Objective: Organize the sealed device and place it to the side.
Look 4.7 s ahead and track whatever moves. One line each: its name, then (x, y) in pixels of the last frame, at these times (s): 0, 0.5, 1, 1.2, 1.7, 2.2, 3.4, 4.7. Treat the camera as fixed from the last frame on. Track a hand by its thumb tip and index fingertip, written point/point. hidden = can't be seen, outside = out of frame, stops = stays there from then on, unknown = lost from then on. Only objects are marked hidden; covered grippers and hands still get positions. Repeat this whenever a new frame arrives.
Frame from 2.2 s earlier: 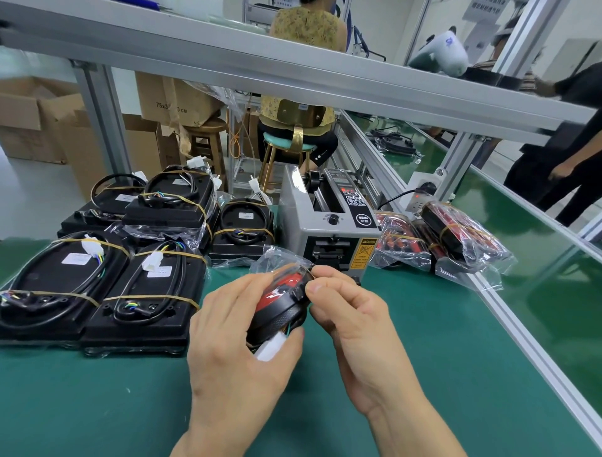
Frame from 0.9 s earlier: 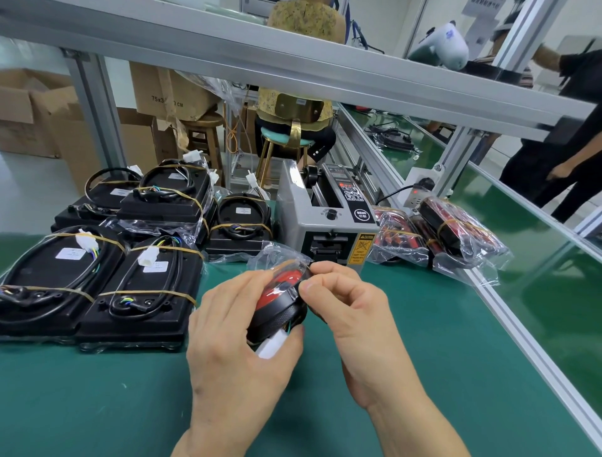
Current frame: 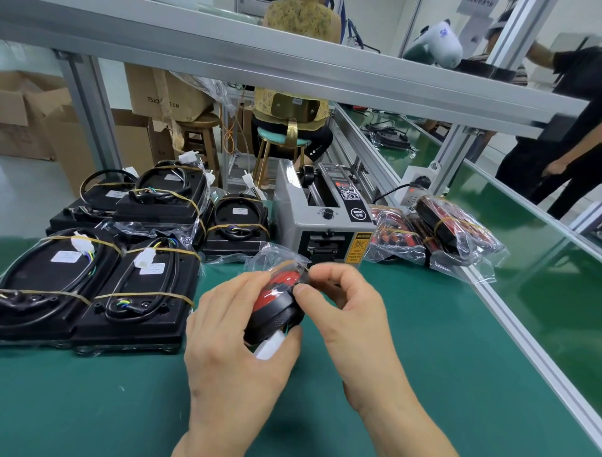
black and red device with plastic wrap, cable and rubber bands: (274, 303) (269, 304) (297, 306) (305, 322) (305, 328) (308, 330) (283, 312) (299, 315)
left hand: (293, 325)/(274, 272) (290, 324)/(270, 275) (259, 341)/(257, 278) (250, 311)/(257, 258) (283, 334)/(295, 288) (278, 340)/(301, 289) (271, 340)/(265, 294) (294, 337)/(284, 296)
right hand: (299, 291)/(309, 277) (274, 291)/(301, 267) (318, 327)/(318, 274) (322, 334)/(318, 284) (300, 307)/(294, 295) (294, 291)/(304, 299) (338, 244)/(338, 251) (299, 304)/(295, 311)

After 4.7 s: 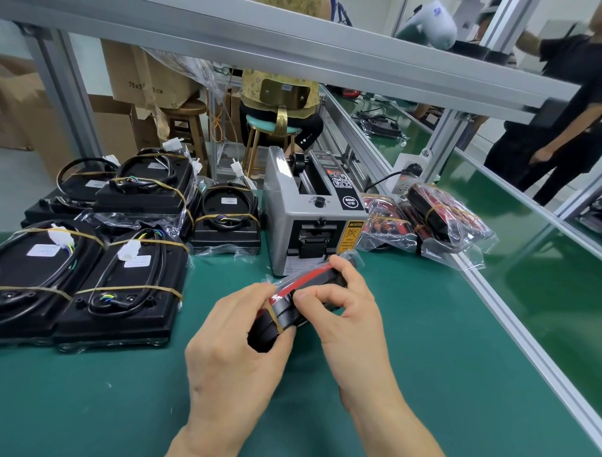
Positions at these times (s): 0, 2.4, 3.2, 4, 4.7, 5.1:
black and red device with plastic wrap, cable and rubber bands: (292, 305) (242, 302) (250, 305) (259, 298) (254, 300) (251, 302)
left hand: (287, 327)/(276, 286) (265, 315)/(228, 328) (245, 325)/(218, 294) (294, 298)/(302, 245) (295, 301)/(292, 260) (293, 300)/(292, 262)
right hand: (291, 295)/(287, 301) (324, 226)/(336, 215) (325, 219)/(329, 225) (307, 260)/(310, 270) (304, 265)/(305, 271) (304, 264)/(303, 271)

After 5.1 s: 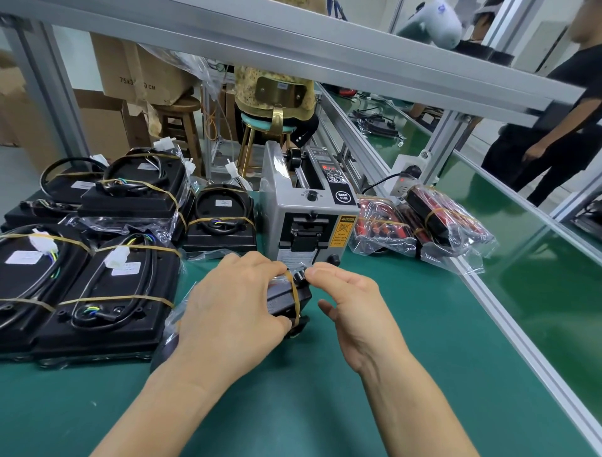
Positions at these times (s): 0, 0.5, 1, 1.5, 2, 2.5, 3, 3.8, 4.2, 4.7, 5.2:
black and red device with plastic wrap, cable and rubber bands: (246, 314) (246, 314) (247, 315) (247, 315) (246, 315) (246, 314) (245, 317) (250, 318) (271, 331) (270, 333) (233, 321)
left hand: (291, 311)/(289, 271) (291, 310)/(288, 268) (288, 318)/(299, 263) (289, 318)/(287, 276) (289, 320)/(286, 280) (285, 330)/(281, 285) (281, 326)/(297, 277) (277, 323)/(294, 256) (263, 354)/(252, 260) (233, 366)/(233, 257) (225, 313)/(218, 247)
right hand: (302, 273)/(302, 282) (301, 277)/(302, 291) (299, 280)/(302, 292) (301, 281)/(303, 286) (298, 275)/(302, 273) (305, 268)/(303, 272) (295, 295)/(303, 285) (300, 314)/(295, 265) (300, 259)/(300, 270) (286, 260)/(293, 269) (305, 250)/(298, 255)

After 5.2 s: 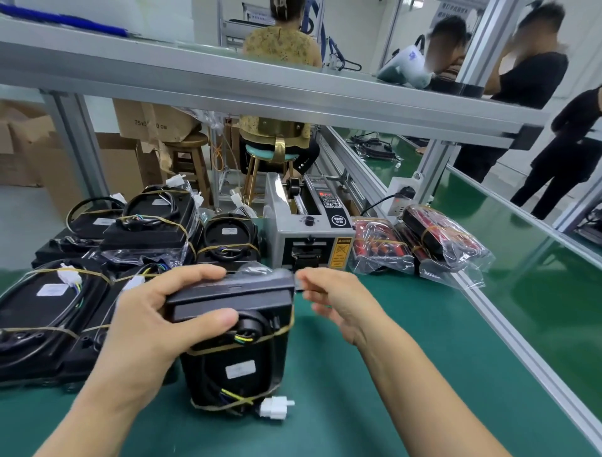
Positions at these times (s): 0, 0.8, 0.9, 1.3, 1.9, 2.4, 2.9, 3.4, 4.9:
black and red device with plastic wrap, cable and rubber bands: (237, 337) (245, 305) (249, 302) (250, 298) (258, 301) (262, 300) (265, 304) (260, 302) (257, 308)
left hand: (230, 330)/(223, 273) (267, 320)/(238, 280) (270, 319)/(246, 280) (265, 296)/(251, 276) (267, 294)/(253, 276) (258, 297)/(252, 275) (263, 298)/(259, 277) (261, 295)/(255, 273) (246, 302)/(247, 275)
right hand: (304, 272)/(298, 277) (309, 250)/(312, 252) (310, 250)/(313, 253) (265, 278)/(267, 281) (268, 286)/(263, 288) (270, 286)/(270, 295) (282, 284)/(267, 277) (274, 291)/(262, 289) (269, 274)/(293, 263)

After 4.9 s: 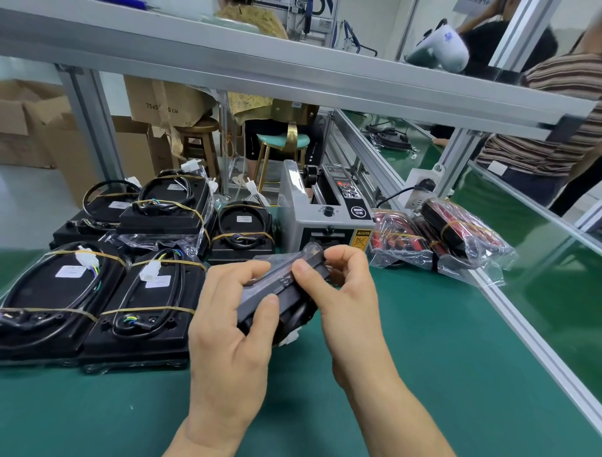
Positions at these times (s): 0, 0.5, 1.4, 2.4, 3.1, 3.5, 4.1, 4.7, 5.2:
black and red device with plastic wrap, cable and rubber bands: (280, 300) (254, 300) (282, 334) (276, 325) (276, 330) (277, 337) (277, 336) stops
left hand: (271, 294)/(271, 266) (228, 284)/(230, 258) (265, 369)/(265, 301) (257, 372)/(249, 317) (278, 364)/(259, 320) (278, 361)/(260, 323) (275, 363)/(259, 320) (274, 368)/(259, 319) (258, 355)/(263, 293)
right hand: (292, 265)/(316, 255) (302, 310)/(306, 250) (312, 346)/(300, 305) (324, 241)/(336, 247) (264, 332)/(261, 342) (260, 338)/(255, 348) (259, 336)/(257, 340) (274, 320)/(291, 310) (317, 323)/(319, 293)

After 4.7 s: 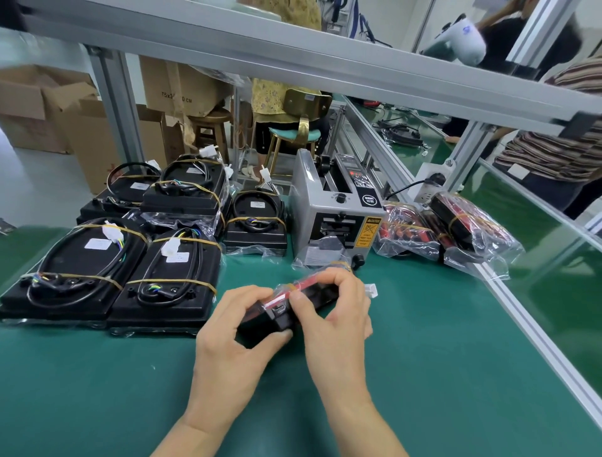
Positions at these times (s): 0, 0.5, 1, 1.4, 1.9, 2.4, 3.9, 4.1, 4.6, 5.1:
black and red device with plastic wrap, cable and rubber bands: (292, 305) (292, 304) (305, 299) (301, 304) (303, 300) (304, 297) stops
left hand: (288, 334)/(276, 289) (275, 321)/(280, 266) (325, 297)/(327, 256) (325, 283)/(316, 272) (334, 291)/(331, 252) (327, 298)/(326, 255) (320, 304)/(312, 276) (318, 304)/(324, 276) (313, 311)/(327, 285) (317, 301)/(311, 278)
right hand: (289, 293)/(305, 284) (327, 300)/(331, 272) (331, 277)/(334, 270) (333, 274)/(330, 275) (322, 263)/(330, 271) (349, 235)/(345, 233) (325, 278)/(324, 278) (324, 279)/(321, 281) (336, 272)/(345, 268) (328, 273)/(330, 264)

